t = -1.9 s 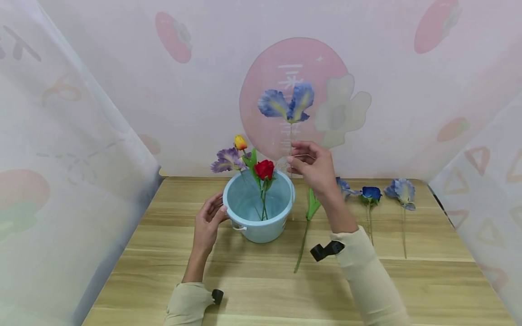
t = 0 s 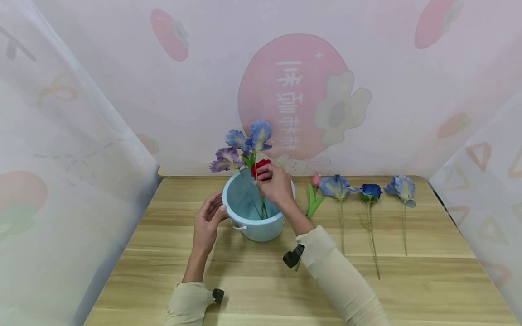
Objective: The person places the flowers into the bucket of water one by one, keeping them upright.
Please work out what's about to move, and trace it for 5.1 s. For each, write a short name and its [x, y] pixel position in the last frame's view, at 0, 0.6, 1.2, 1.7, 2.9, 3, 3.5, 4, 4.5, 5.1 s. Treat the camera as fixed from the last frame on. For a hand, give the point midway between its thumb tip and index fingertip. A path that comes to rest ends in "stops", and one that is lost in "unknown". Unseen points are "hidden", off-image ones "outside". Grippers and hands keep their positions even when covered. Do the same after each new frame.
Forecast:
light blue iris: [252, 141] [260, 148] stops
dark blue rose: [370, 194] [370, 194] [370, 194] [370, 194] [370, 194] [370, 194] [371, 193] [370, 185] [366, 164] [345, 138]
right hand: [246, 178] [249, 176] [274, 173] [305, 176] [362, 208] [362, 212] [357, 217] [358, 210] [353, 195] [330, 174]

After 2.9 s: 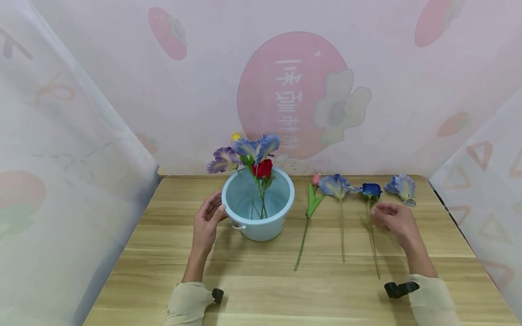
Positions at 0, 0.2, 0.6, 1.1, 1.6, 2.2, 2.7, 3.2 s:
dark blue rose: [371, 192] [371, 192] [371, 194] [371, 186] [367, 165] [346, 139] [316, 118] [291, 105]
right hand: [362, 208] [362, 212] [357, 217] [358, 210] [353, 195] [330, 174] [301, 157] [277, 148]

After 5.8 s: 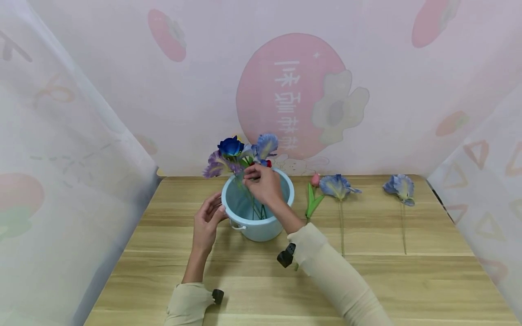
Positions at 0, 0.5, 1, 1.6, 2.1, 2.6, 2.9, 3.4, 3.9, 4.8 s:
light blue iris: [337, 187] [337, 187] [337, 187] [337, 187] [337, 187] [337, 187] [337, 187] [337, 187] [338, 183] [339, 159]
right hand: [234, 176] [236, 176] [250, 176] [291, 174] [322, 181] [338, 195] [338, 200] [335, 208] [330, 210] [327, 191]

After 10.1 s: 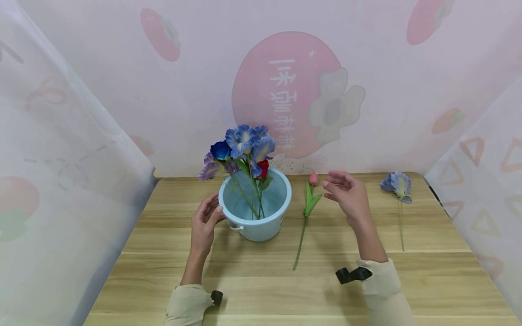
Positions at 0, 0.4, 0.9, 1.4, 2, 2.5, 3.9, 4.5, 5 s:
pink tulip with green leaves: [309, 203] [309, 203] [309, 203] [309, 203] [309, 201] [310, 202] [311, 156] [304, 135] [300, 128]
right hand: [315, 178] [322, 186] [317, 194] [307, 199] [298, 205] [300, 206] [299, 165] [291, 145] [286, 137]

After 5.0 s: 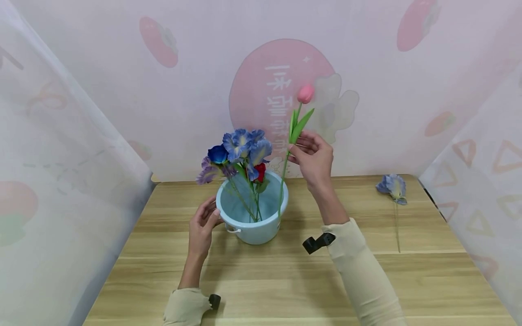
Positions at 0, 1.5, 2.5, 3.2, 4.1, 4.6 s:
pink tulip with green leaves: [295, 131] [276, 159] [270, 169] stops
right hand: [282, 141] [265, 168] [293, 173] [330, 180] [374, 194] [387, 200]

